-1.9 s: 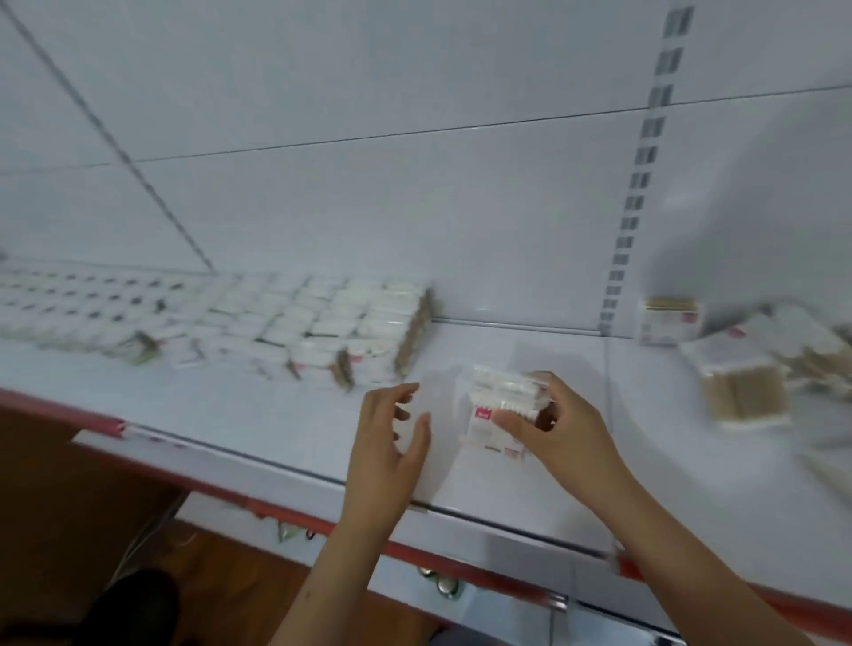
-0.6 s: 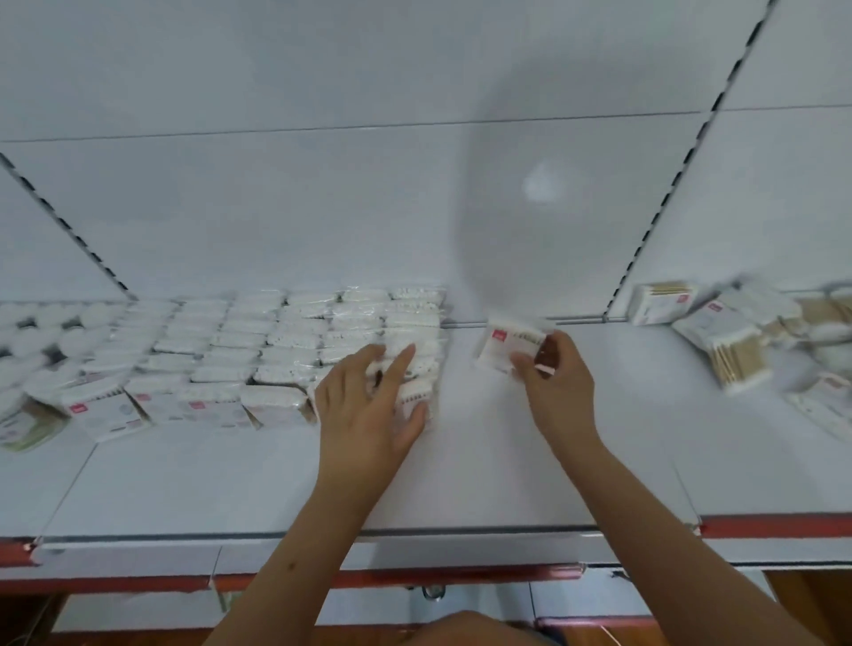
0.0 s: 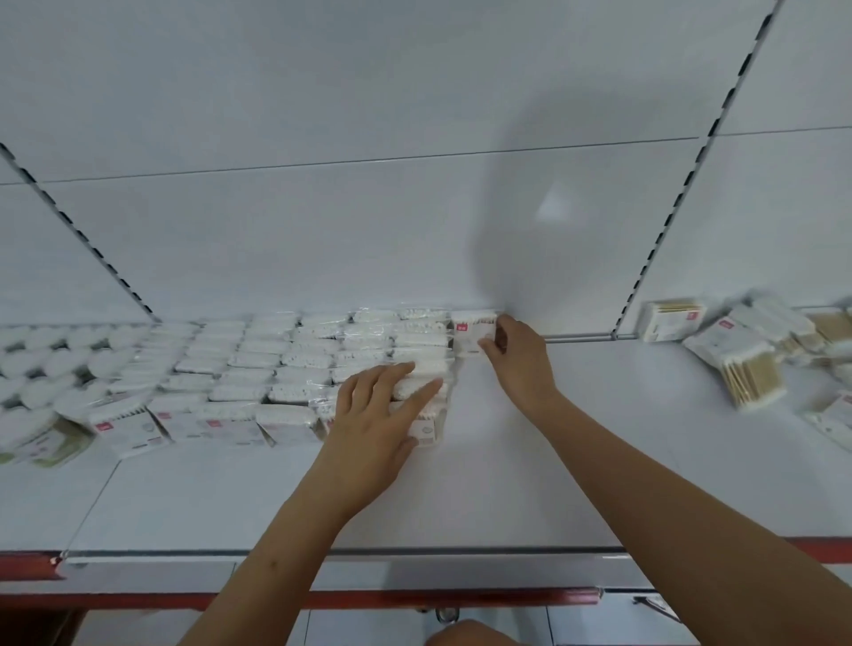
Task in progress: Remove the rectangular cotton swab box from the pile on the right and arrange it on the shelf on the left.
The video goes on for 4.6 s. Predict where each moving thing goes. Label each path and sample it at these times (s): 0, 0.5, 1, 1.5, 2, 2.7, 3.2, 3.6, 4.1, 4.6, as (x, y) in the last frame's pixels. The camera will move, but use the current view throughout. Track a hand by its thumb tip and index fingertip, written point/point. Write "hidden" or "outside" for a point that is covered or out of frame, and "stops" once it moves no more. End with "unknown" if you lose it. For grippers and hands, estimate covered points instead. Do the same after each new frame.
white cotton swab pack: (739, 360) (724, 346) (728, 369) (629, 372) (623, 363) (518, 351) (460, 353) (475, 355) stops
white cotton swab pack: hidden hidden (774, 323) (733, 337) (746, 356) stops
white cotton swab pack: hidden hidden hidden hidden hidden (305, 463) (305, 463) (305, 463) (289, 462) (288, 427)
left hand: (414, 440)/(429, 381) (611, 434)/(621, 398) (761, 390)/(723, 354) (651, 371)/(648, 368) (658, 363)/(638, 359) (518, 425)/(517, 407) (493, 417)/(474, 369) (456, 453)/(465, 446) (307, 482)/(273, 451) (301, 436)/(284, 410)
right hand: (483, 341)/(496, 348) (690, 376)/(753, 344) (764, 376)/(748, 369) (727, 363)/(732, 341) (697, 406)/(676, 364) (532, 362)/(547, 335) (483, 363)/(496, 371) (491, 348)/(485, 326) (338, 488)/(305, 445) (350, 467)/(331, 459)

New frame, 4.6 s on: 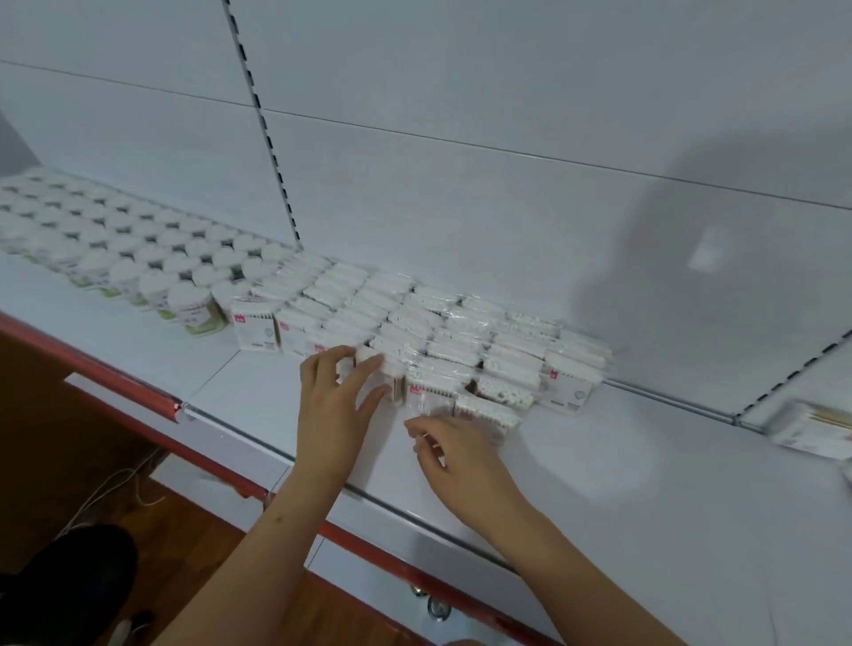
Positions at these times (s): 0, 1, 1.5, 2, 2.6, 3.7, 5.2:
white cotton swab pack: (815, 429) (815, 429) (815, 429) (795, 451) (762, 479) (717, 462) (578, 405)
white cotton swab pack: outside outside outside outside outside (682, 498) (560, 429)
white cotton swab pack: (377, 377) (385, 384) (399, 385) hidden hidden hidden hidden
white cotton swab pack: hidden hidden hidden hidden (520, 483) (520, 483) (496, 473)
left hand: (383, 390)/(378, 361) (394, 381)/(393, 350) (626, 453)/(636, 428) (694, 501)/(711, 473) (784, 498)/(785, 487) (756, 501)/(724, 468) (492, 496)/(501, 456)
right hand: (418, 435)/(403, 420) (479, 404)/(460, 393) (683, 371)/(678, 340) (838, 491)/(846, 469) outside (781, 467)/(755, 455) (591, 438)/(640, 397)

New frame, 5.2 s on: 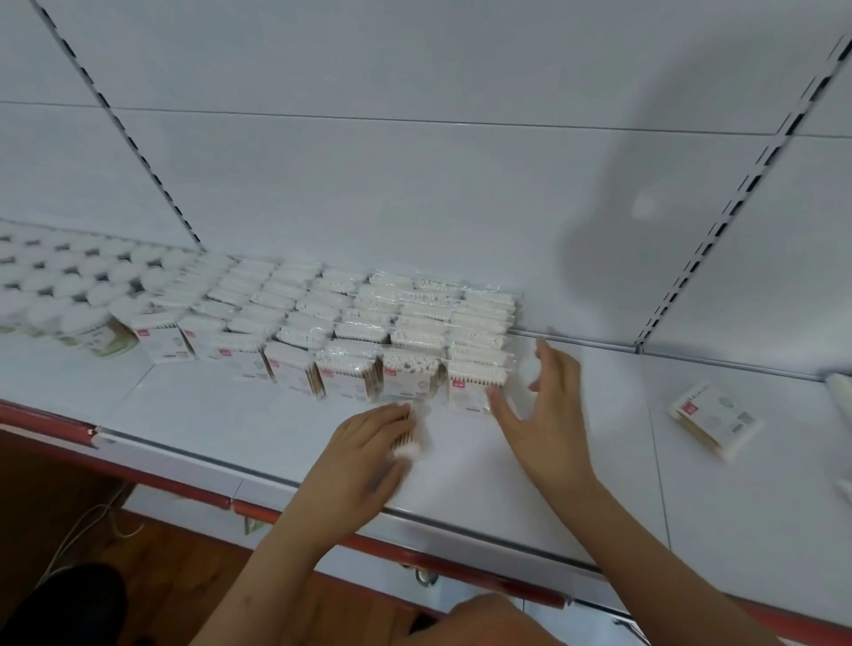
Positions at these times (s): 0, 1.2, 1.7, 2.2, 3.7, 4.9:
white cotton swab pack: (716, 420) (716, 420) (705, 413) (650, 413) (455, 397) hidden
white cotton swab pack: (403, 437) (403, 387) (408, 387) (408, 387) hidden hidden
white cotton swab pack: outside outside outside outside outside (728, 436)
left hand: (407, 459)/(415, 421) (399, 395)/(383, 355) (592, 445)/(606, 429) (634, 410)/(635, 403) (688, 507)/(708, 473) (797, 446)/(780, 430)
right hand: (493, 388)/(536, 342) (479, 366)/(482, 341) (691, 426)/(734, 395) (645, 438)/(671, 402) (793, 438)/(837, 418) outside

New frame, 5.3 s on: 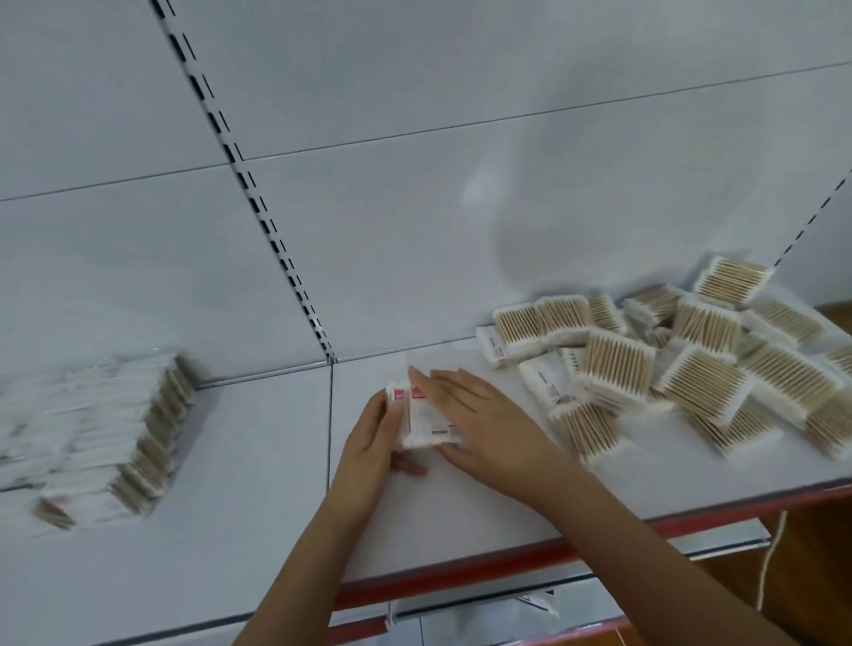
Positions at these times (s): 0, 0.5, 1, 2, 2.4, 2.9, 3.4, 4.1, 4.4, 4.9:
white cotton swab pack: (431, 416) (429, 414) (488, 411) (410, 410) (311, 428) (225, 371) (208, 373) hidden hidden hidden
white cotton swab pack: (399, 410) (409, 407) (467, 407) (390, 409) (280, 418) (196, 355) (173, 358) hidden hidden hidden
white cotton swab pack: (616, 366) (603, 366) (583, 349) (435, 421) (316, 457) (218, 400) (201, 399) stops
white cotton swab pack: (588, 429) (588, 429) (588, 429) (588, 429) (588, 429) (588, 429) (588, 429) (588, 429) (583, 432) (529, 442)
left hand: (403, 400)/(414, 393) (423, 416)/(408, 391) (485, 416)/(469, 391) (433, 420)/(409, 389) (315, 465)/(295, 417) (125, 468)/(105, 416) (148, 490)/(119, 422) (396, 476)/(416, 431) (462, 481)/(478, 453) (536, 451)/(528, 426)
right hand: (434, 439)/(413, 364) (569, 395)/(604, 344) (596, 352)/(605, 352) (444, 386)/(456, 370) (296, 457)/(308, 417) (208, 414)/(246, 362) (200, 419)/(212, 371) (452, 377)/(489, 335) (569, 457)/(603, 420) (539, 429)/(557, 421)

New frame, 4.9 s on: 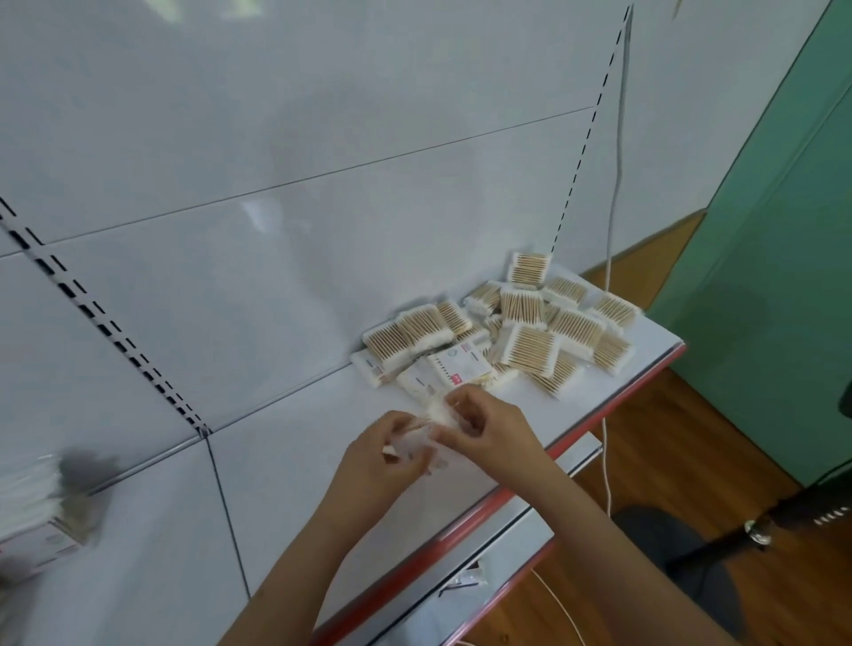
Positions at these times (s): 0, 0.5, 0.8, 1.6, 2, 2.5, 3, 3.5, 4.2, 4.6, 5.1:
white cotton swab pack: (426, 440) (374, 434) (351, 443) (344, 426) (340, 437) (333, 425) (90, 539) (10, 559) (15, 552) hidden hidden
white cotton swab pack: (461, 365) (451, 356) (372, 435) (362, 427) (356, 433) (340, 439) (90, 564) (20, 577) (23, 569) hidden hidden
white cotton swab pack: (423, 382) (423, 382) (423, 382) (427, 378) (380, 427) (351, 466) (97, 603) (28, 604) (36, 607) (23, 620) (23, 620)
left hand: (433, 445)/(421, 426) (372, 433)/(372, 421) (381, 436)/(367, 419) (361, 434)/(351, 416) (384, 428)/(349, 409) (355, 471)/(321, 426) outside outside outside (152, 589)/(144, 535) (344, 488)/(346, 459)
right hand: (430, 426)/(442, 414) (463, 370)/(466, 354) (378, 416)/(382, 422) (423, 405)/(438, 353) (418, 441)/(373, 383) (347, 469)/(337, 409) (72, 634)/(131, 473) outside/(15, 574) outside/(63, 534) (197, 443)/(214, 385) (443, 364)/(432, 321)

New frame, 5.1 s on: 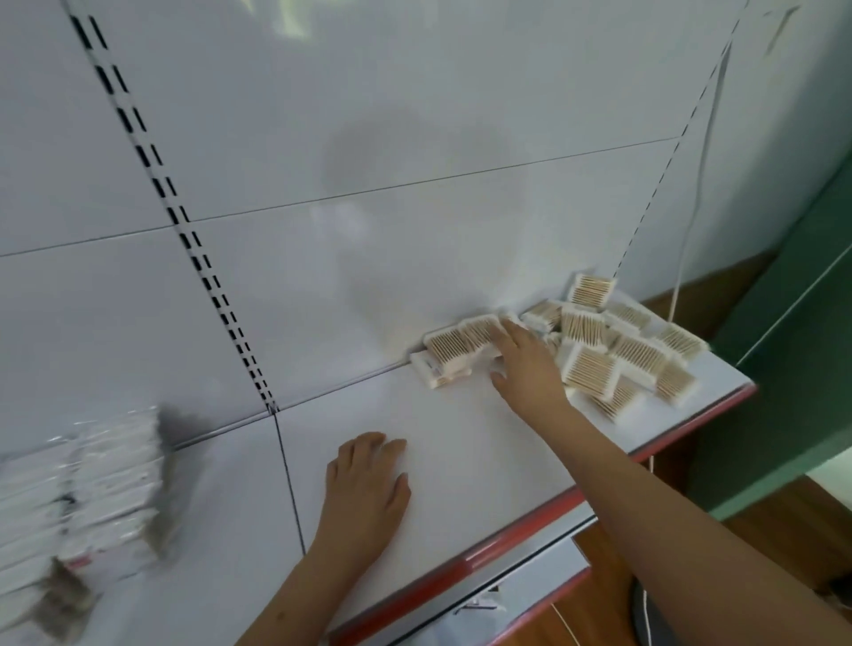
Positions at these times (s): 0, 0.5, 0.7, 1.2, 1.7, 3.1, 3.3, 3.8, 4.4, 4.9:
white cotton swab pack: (449, 348) (449, 348) (444, 343) (405, 415) (339, 456) (108, 566) (99, 591) stops
white cotton swab pack: (485, 332) (469, 337) (463, 347) (433, 396) (388, 403) (128, 594) (171, 573) (232, 423) (200, 427) (200, 427)
left hand: (400, 479)/(400, 452) (402, 455)/(400, 430) (401, 456)/(399, 428) (413, 421)/(402, 399) (352, 460)/(342, 449) outside/(61, 619) outside (19, 641)/outside outside (440, 456)/(444, 418)
right hand: (501, 374)/(494, 330) (466, 380)/(456, 331) (456, 359)/(454, 328) (438, 392)/(423, 388) (402, 401)/(391, 394) (129, 625)/(141, 589) (167, 601)/(191, 593) (235, 437)/(244, 432) (241, 424)/(266, 382) (511, 353)/(532, 329)

